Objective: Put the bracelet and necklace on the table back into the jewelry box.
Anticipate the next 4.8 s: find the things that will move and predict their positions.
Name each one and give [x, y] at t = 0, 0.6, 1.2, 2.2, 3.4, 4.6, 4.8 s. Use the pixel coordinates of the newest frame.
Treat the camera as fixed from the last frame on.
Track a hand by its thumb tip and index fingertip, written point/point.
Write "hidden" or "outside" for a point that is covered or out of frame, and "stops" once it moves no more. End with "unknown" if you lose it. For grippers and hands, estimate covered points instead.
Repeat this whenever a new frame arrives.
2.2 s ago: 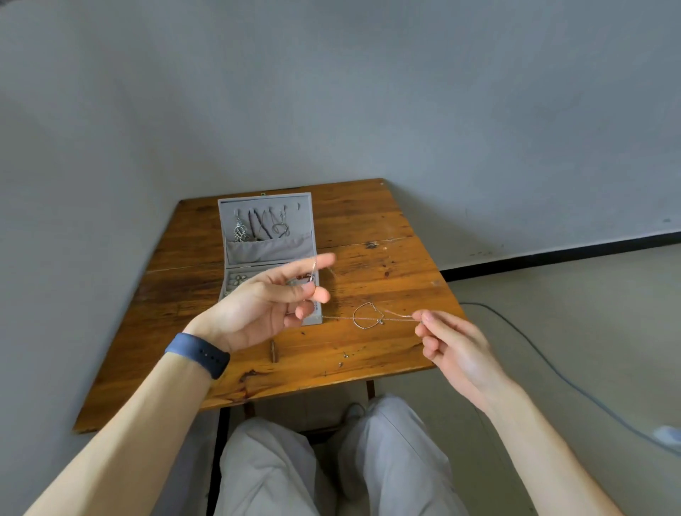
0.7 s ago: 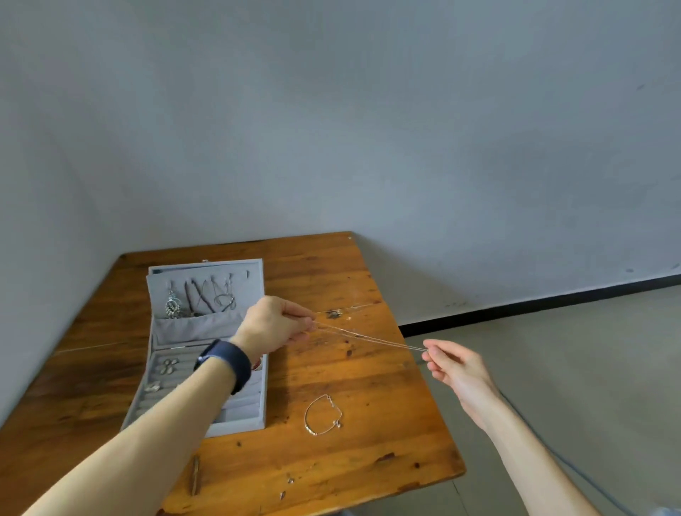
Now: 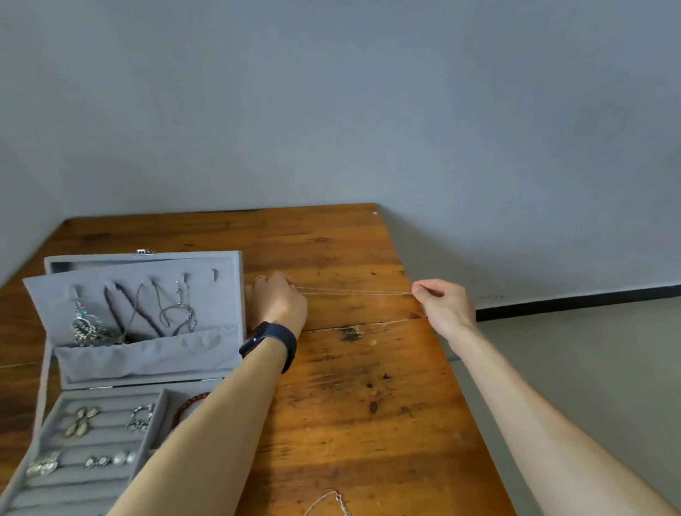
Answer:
thin silver chain necklace: [353, 291] [344, 284] stops
small stud earring: outside outside outside outside outside [421, 364] [414, 318]
small stud earring: outside outside outside outside outside [374, 354] [379, 318]
left hand: [283, 286]/[287, 284] [279, 281]/[281, 280] [335, 461]/[332, 403] outside outside [378, 353]/[368, 350] [381, 315]/[375, 313]
right hand: [415, 283]/[412, 283] [411, 275]/[406, 268] [411, 507]/[401, 474] outside outside [427, 366]/[420, 357] [419, 320]/[411, 316]

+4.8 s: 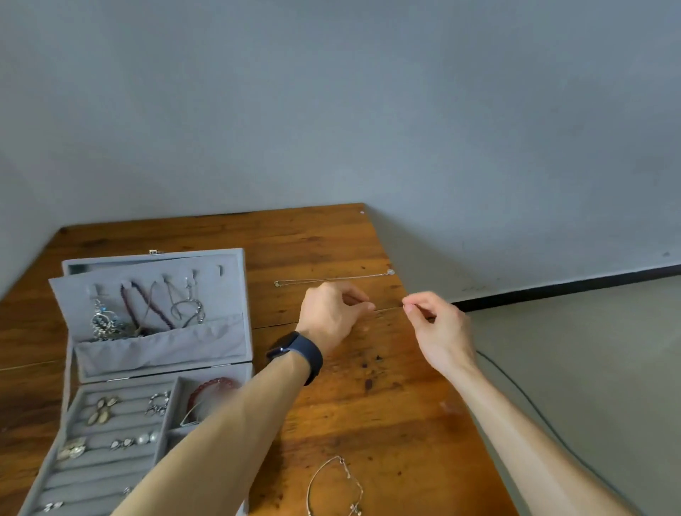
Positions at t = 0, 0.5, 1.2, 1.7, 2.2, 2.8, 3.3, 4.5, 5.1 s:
silver charm bracelet: [334, 489] [334, 489] [334, 489] [334, 489] [334, 489] [326, 506] outside [391, 307] [398, 320]
small stud earring: [403, 304] [392, 288] stops
small stud earring: [372, 305] [385, 293] [378, 290] stops
left hand: [374, 303]/[368, 302] [386, 291]/[381, 290] [359, 321]/[363, 298] outside/[311, 499] outside outside outside [358, 331]/[357, 307] [359, 333]/[354, 307]
right hand: [407, 306]/[401, 303] [396, 290]/[390, 288] [396, 330]/[398, 319] outside outside outside outside [397, 293]/[393, 298] [417, 312]/[416, 312]

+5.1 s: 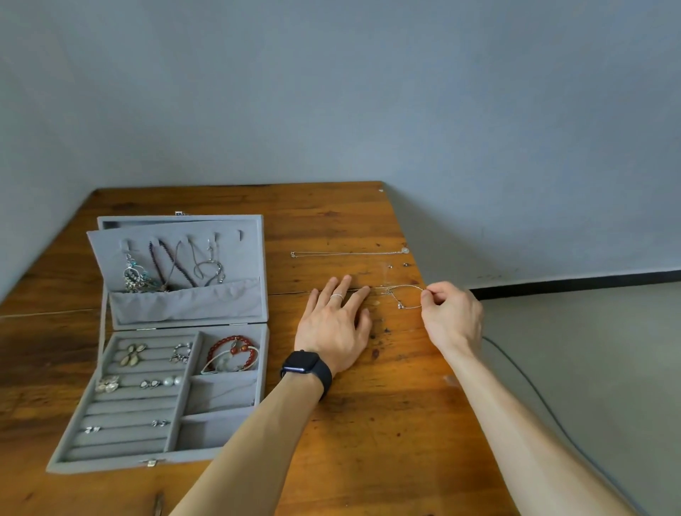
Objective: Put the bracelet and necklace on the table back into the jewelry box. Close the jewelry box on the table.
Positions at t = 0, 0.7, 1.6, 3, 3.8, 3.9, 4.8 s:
gray jewelry box: [181, 332] [181, 332] [181, 332] [161, 398] [165, 403] stops
left hand: [367, 305]/[365, 281] [358, 342]/[361, 307] [101, 291]/[82, 260] [47, 450]/[61, 419] [102, 469]/[92, 395] [95, 467]/[81, 402] [91, 466]/[91, 403]
right hand: [427, 290]/[427, 290] [395, 372]/[395, 351] [276, 389]/[294, 341] [253, 401]/[273, 360] [208, 451]/[269, 389] [205, 451]/[268, 388] [151, 492]/[262, 414]

